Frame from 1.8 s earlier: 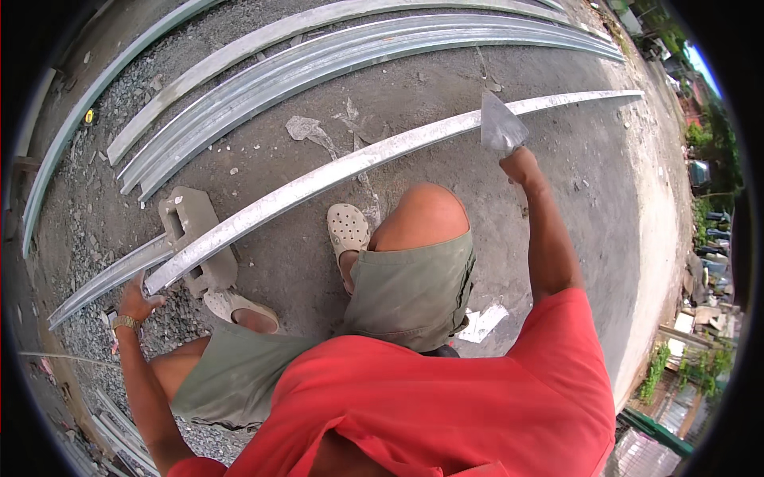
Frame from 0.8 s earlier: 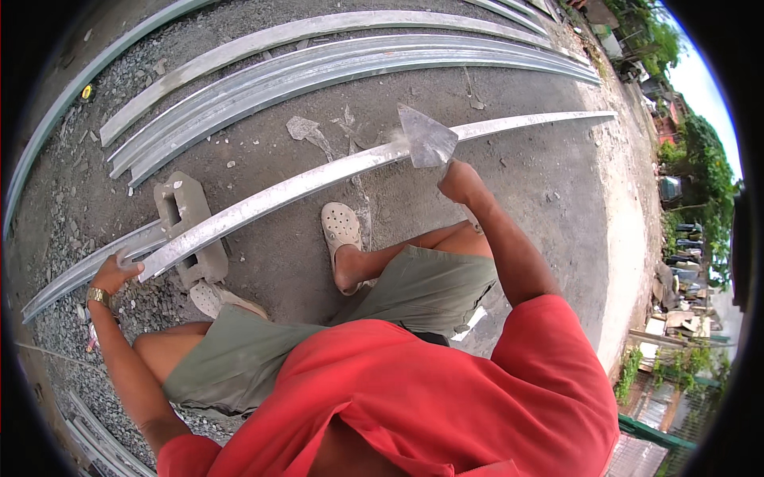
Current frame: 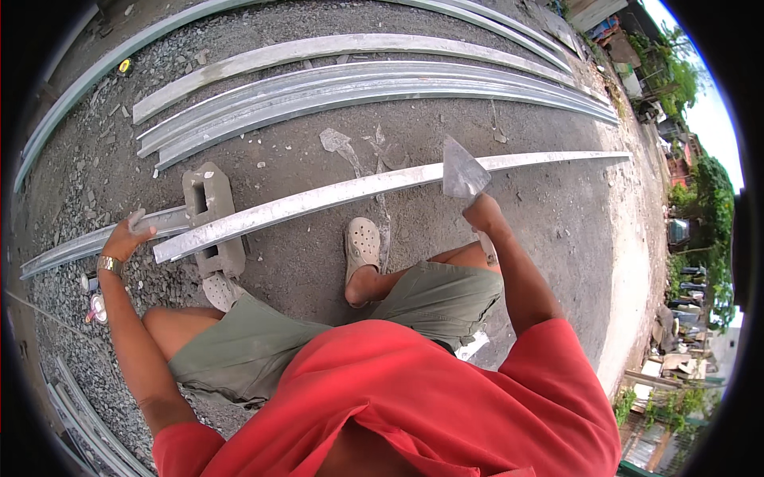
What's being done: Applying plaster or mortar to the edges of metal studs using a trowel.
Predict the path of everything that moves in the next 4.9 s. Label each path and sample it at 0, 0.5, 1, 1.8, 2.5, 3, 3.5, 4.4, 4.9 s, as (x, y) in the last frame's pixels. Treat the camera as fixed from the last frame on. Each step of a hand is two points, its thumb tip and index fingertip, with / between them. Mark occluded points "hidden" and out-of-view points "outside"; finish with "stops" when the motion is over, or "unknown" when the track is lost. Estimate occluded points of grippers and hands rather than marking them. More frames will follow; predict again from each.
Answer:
pointed steel trowel with wooden handle: (470, 191) (475, 189) (447, 203) (416, 242) (412, 250) (322, 265) (420, 231) (358, 219) (326, 236)
left hand: (155, 232)/(143, 212) (161, 234)/(148, 215) (176, 240)/(165, 216) (172, 225)/(162, 197) (172, 223)/(162, 199) (165, 231)/(155, 209) (158, 236)/(149, 211) (157, 248)/(144, 224) (156, 249)/(143, 224)
right hand: (471, 212)/(470, 211) (466, 213)/(472, 210) (452, 226)/(459, 226) (448, 246)/(458, 244) (444, 255)/(455, 253) (367, 262)/(374, 257) (421, 260)/(427, 255) (376, 244)/(385, 242) (345, 262)/(355, 249)

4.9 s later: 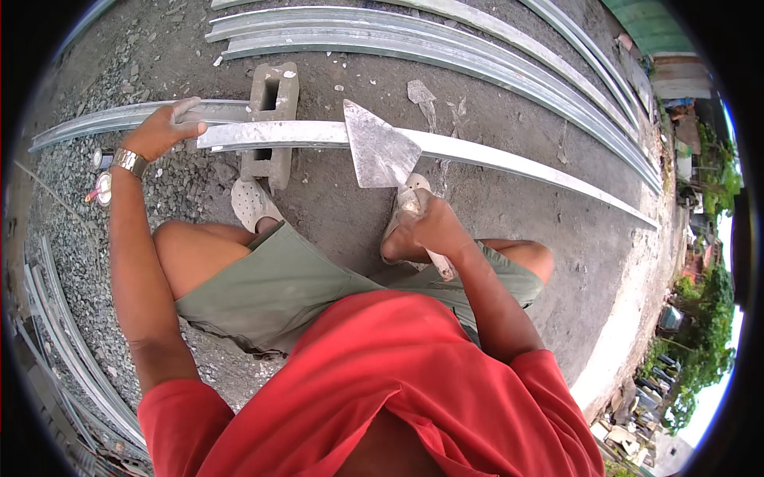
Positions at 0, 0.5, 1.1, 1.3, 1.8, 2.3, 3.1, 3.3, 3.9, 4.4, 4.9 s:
pointed steel trowel with wooden handle: (398, 181) (355, 166) (548, 174) (564, 185) (361, 133) (415, 160) (355, 148) (306, 132) (249, 137) (286, 133) (276, 135)
left hand: (203, 130)/(194, 101) (189, 134)/(177, 106) (182, 127)/(176, 93) (186, 125)/(180, 95) (182, 129)/(170, 98) (172, 141)/(160, 110) (176, 136)/(162, 102) (181, 138)/(168, 106) (173, 141)/(157, 110) (175, 133)/(161, 103) (171, 131)/(156, 100)
right hand: (410, 215)/(420, 206) (364, 200)/(380, 187) (537, 207)/(548, 195) (557, 222)/(566, 207) (401, 166)/(386, 139) (417, 187)/(428, 170) (371, 177)/(387, 164) (332, 159)/(350, 145) (276, 156)/(294, 139) (305, 159)/(324, 144) (298, 159)/(318, 141)

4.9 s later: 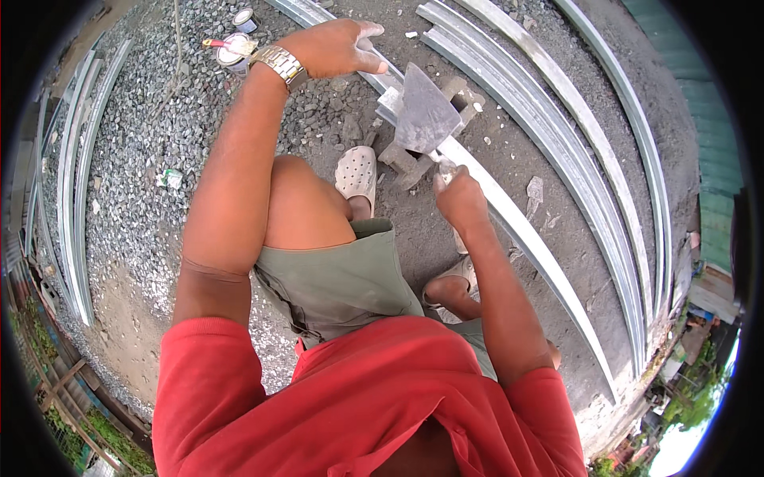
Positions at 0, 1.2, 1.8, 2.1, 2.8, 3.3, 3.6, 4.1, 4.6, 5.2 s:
pointed steel trowel with wooden handle: (432, 145) (387, 135) (455, 171) (475, 196) (419, 168) (525, 305) (520, 307) (519, 302) stops
left hand: (383, 71)/(379, 29) (381, 72)/(376, 29) (399, 78)/(394, 35) (380, 88)/(384, 48) (368, 85)/(370, 48) (365, 90)/(357, 60) (349, 89)/(340, 66) (359, 88)/(350, 63) stops
right hand: (438, 180)/(459, 178) (413, 164)/(435, 160) (452, 206)/(469, 198) (476, 226)/(488, 221) (433, 209)/(439, 202) (503, 325)/(498, 321) stops

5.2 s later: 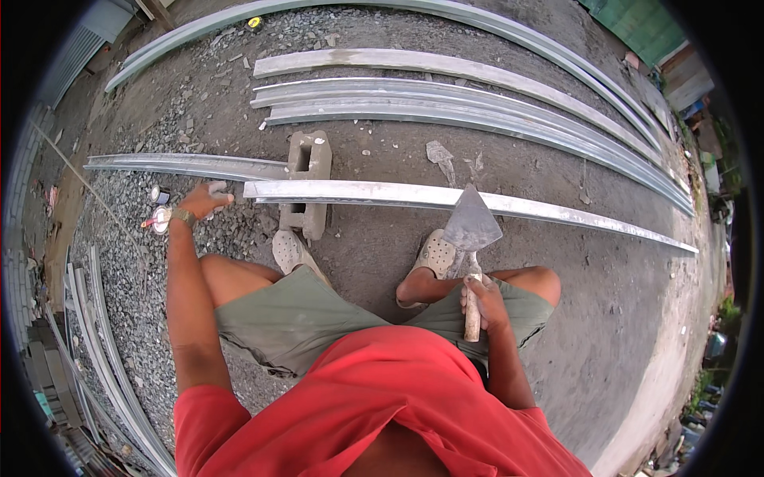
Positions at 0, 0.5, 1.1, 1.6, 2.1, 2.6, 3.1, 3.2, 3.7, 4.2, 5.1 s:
pointed steel trowel with wooden handle: (472, 250) (472, 250) (473, 249) (470, 251) (469, 252) (508, 233) (393, 216) (394, 213) (415, 223) (436, 254) (331, 225)
right hand: (468, 279)/(467, 281) (468, 278)/(466, 281) (469, 278)/(468, 280) (466, 280)/(465, 282) (466, 280)/(463, 281) (506, 257)/(503, 262) (403, 242)/(413, 238) (406, 236)/(417, 230) (428, 247)/(440, 237) (447, 278)/(453, 278) (348, 246)/(361, 236)

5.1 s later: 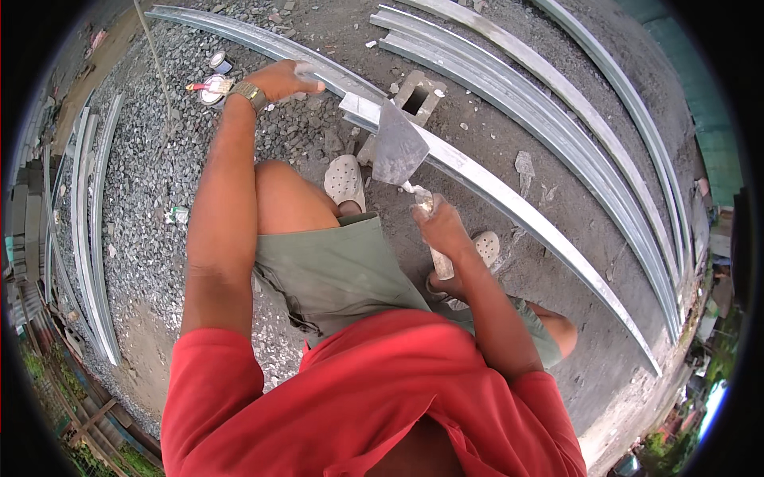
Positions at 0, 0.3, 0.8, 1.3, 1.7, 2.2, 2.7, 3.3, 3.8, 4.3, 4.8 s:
pointed steel trowel with wooden handle: (406, 181) (504, 252) (433, 201) (378, 162) (639, 327) (571, 335) (576, 325) (580, 322) (573, 319) hidden hidden
long plaster-stained metal stud: (509, 200) (509, 200) (509, 200) (509, 200) (553, 244) (551, 246) (560, 250) (564, 254) (555, 234) stops
left hand: (321, 91)/(308, 68) (307, 90)/(301, 70) (313, 98)/(303, 83) (293, 60)/(282, 45) (426, 170)/(454, 133) (453, 181)/(459, 168) (454, 179)/(461, 167) (449, 178)/(457, 167) (464, 185)/(469, 173) (463, 192)/(467, 179) (464, 200)/(483, 163)
right hand: (416, 212)/(429, 206) (502, 280)/(511, 275) (439, 229)/(453, 224) (399, 193)/(409, 193) (628, 341)/(621, 339) (573, 344)/(570, 353) (578, 338)/(573, 348) (584, 333)/(581, 346) (578, 331)/(577, 339) (575, 320)/(570, 336) (553, 274)/(553, 285)

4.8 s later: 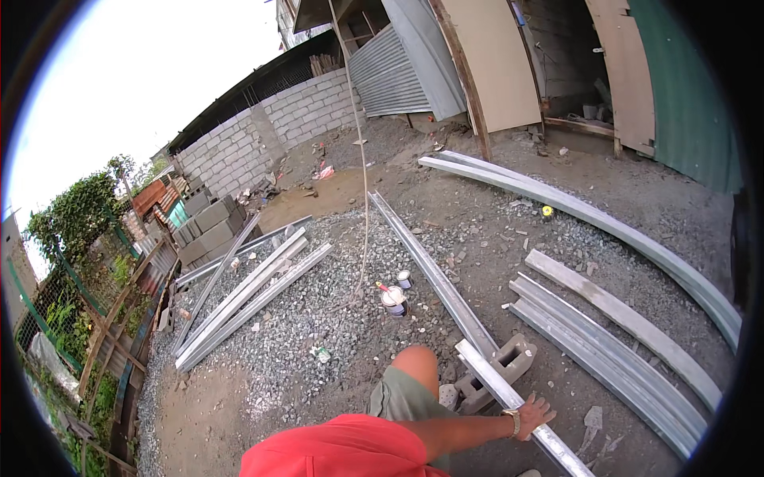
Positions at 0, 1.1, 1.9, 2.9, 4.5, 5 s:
long plaster-stained metal stud: (578, 467) (578, 467) (578, 467) outside outside outside
left hand: (525, 438)/(553, 411) (502, 437)/(537, 404) (514, 422)/(539, 394) (520, 417)/(528, 408) (514, 410)/(522, 403) (514, 408)/(523, 402)

